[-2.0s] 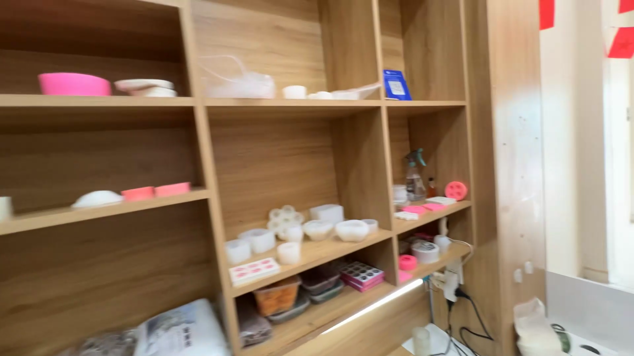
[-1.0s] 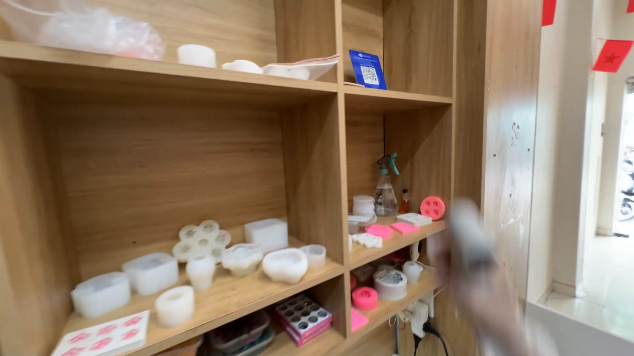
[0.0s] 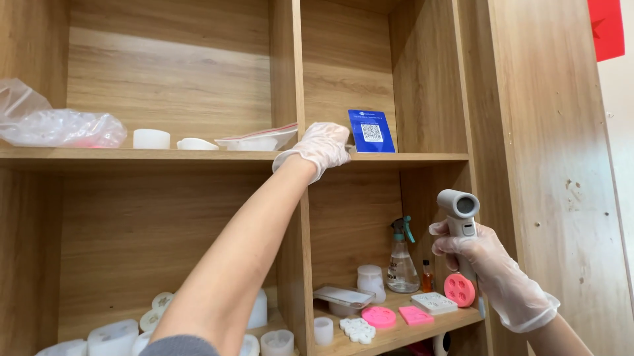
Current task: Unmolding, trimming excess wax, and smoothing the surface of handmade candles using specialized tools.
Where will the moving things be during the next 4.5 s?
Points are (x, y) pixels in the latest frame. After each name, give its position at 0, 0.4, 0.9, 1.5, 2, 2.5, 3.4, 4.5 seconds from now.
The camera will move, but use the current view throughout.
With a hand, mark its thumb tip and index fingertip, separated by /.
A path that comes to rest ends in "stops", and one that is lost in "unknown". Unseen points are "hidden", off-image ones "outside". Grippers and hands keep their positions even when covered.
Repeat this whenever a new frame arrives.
beige square silicone mold with octagonal cavity: (349, 147) (297, 229) outside outside outside outside outside hidden
grey handheld mini blower: (463, 227) (416, 245) outside outside outside outside outside outside
left hand: (347, 148)/(339, 147) (306, 234)/(310, 238) outside outside unknown
right hand: (440, 246)/(436, 234) (395, 251)/(380, 245) outside outside outside outside outside outside

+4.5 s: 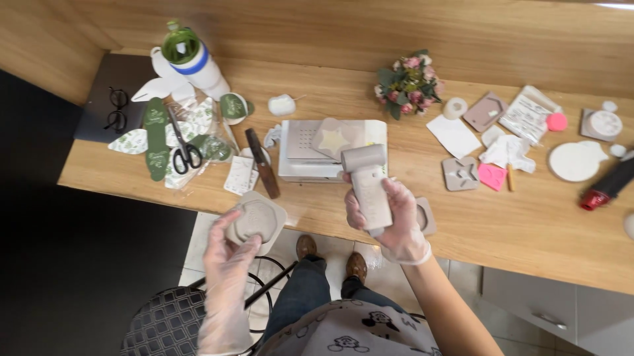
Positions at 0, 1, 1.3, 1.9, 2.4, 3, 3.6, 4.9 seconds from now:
beige square silicone mold with octagonal cavity: (256, 222) (281, 127) (294, 117) (291, 116) (277, 109) (292, 142) (375, 184) (64, 294)
grey handheld mini blower: (369, 186) (303, 145) (309, 136) (310, 139) stops
wooden-handled needle tool: (510, 177) (510, 177) (510, 177) (510, 177) (510, 177) (514, 187) (517, 196) (141, 295)
left hand: (258, 242)/(240, 212) (296, 139)/(283, 122) (311, 134)/(296, 113) (314, 129)/(295, 110) (298, 126)/(280, 105) (293, 159)/(267, 111) (364, 183)/(380, 157) outside/(40, 212)
right hand: (385, 181)/(348, 177) (289, 158)/(323, 145) (288, 158)/(327, 139) (302, 177)/(312, 157) (368, 185)/(380, 176) (522, 178)/(520, 174) (523, 184)/(543, 148) (46, 335)/(62, 312)

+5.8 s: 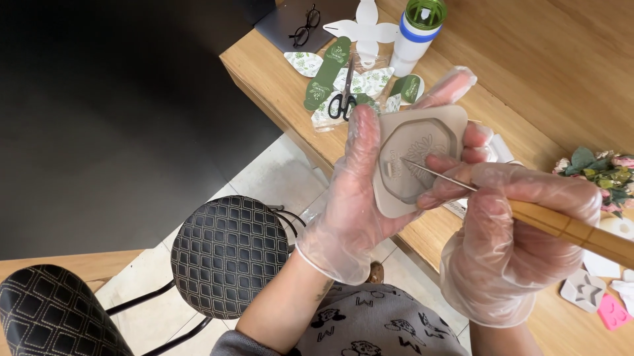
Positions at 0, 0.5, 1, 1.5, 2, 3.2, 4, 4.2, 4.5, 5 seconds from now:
beige square silicone mold with octagonal cavity: (418, 159) (459, 131) outside outside outside outside outside outside outside outside
wooden-handled needle tool: (555, 223) (589, 159) outside outside outside outside outside outside outside outside
left hand: (354, 103)/(463, 78) (400, 71)/(506, 59) (602, 64)/outside outside outside outside outside outside outside outside
right hand: (487, 195)/(517, 191) (490, 145)/(515, 137) outside outside outside outside outside outside outside outside

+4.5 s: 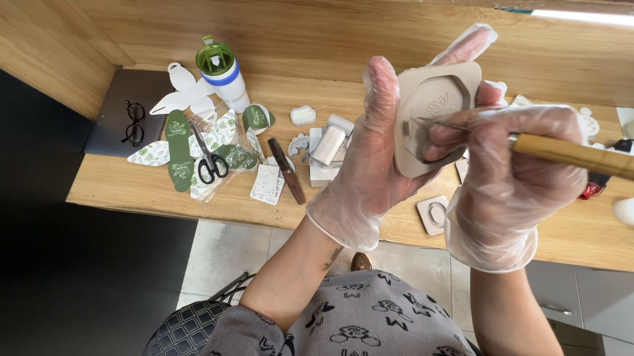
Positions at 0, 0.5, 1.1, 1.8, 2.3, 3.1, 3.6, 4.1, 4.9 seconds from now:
beige square silicone mold with octagonal cavity: (436, 118) (437, 119) (435, 118) (437, 118) (434, 115) (435, 115) (434, 116) (429, 116) (424, 126)
wooden-handled needle tool: (557, 151) (558, 153) (552, 153) (554, 154) (557, 151) (551, 154) (549, 152) (564, 155) (461, 219)
left hand: (366, 64)/(484, 35) (366, 63)/(485, 33) (364, 65)/(483, 34) (365, 59)/(484, 33) (362, 61)/(484, 31) (364, 62)/(485, 31) (363, 63)/(482, 33) (357, 62)/(476, 32) (361, 77)/(474, 59)
right hand: (483, 118)/(507, 128) (482, 120)/(504, 135) (476, 120)/(497, 135) (481, 123)/(503, 133) (485, 119)/(504, 131) (474, 126)/(496, 135) (476, 123)/(498, 133) (491, 119)/(513, 122) (430, 184)/(431, 171)

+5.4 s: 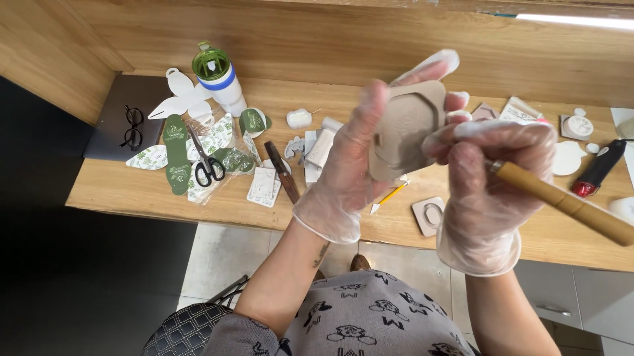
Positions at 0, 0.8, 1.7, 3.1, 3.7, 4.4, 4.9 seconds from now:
beige square silicone mold with octagonal cavity: (406, 130) (394, 142) (400, 142) (406, 139) stops
wooden-handled needle tool: (543, 190) (524, 171) (497, 176) (506, 175) stops
left hand: (376, 98)/(447, 64) (343, 81)/(424, 65) (347, 84)/(439, 64) stops
right hand: (456, 146)/(485, 139) (437, 155)/(448, 154) (417, 154)/(436, 161) (424, 157)/(441, 163) stops

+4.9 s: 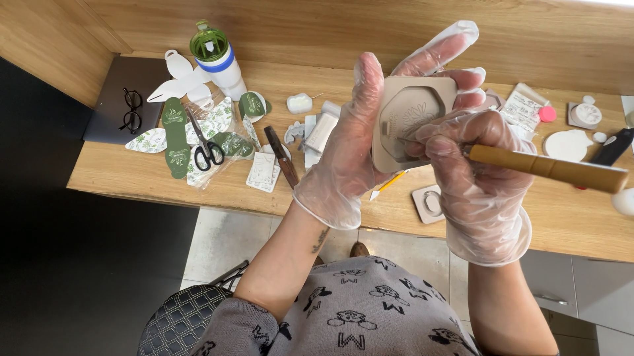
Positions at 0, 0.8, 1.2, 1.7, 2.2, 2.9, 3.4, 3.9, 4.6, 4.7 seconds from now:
beige square silicone mold with octagonal cavity: (413, 123) (413, 122) (415, 122) (411, 121) (403, 131) (404, 135) (404, 134) (411, 133) stops
wooden-handled needle tool: (523, 162) (525, 165) (516, 170) (550, 174) (434, 226) (565, 192) (520, 204) (487, 196) stops
left hand: (356, 58)/(459, 39) (355, 58)/(460, 38) (356, 60)/(461, 39) (351, 59)/(457, 36) (344, 68)/(446, 43) (349, 76)/(452, 50) (346, 76)/(448, 48) (353, 81)/(455, 51) stops
right hand: (433, 143)/(450, 152) (431, 145)/(446, 152) (426, 146)/(439, 154) (471, 125)/(469, 140) (401, 181)/(409, 175) (464, 147)/(454, 148) (439, 158)/(459, 160) (416, 154)/(433, 162) stops

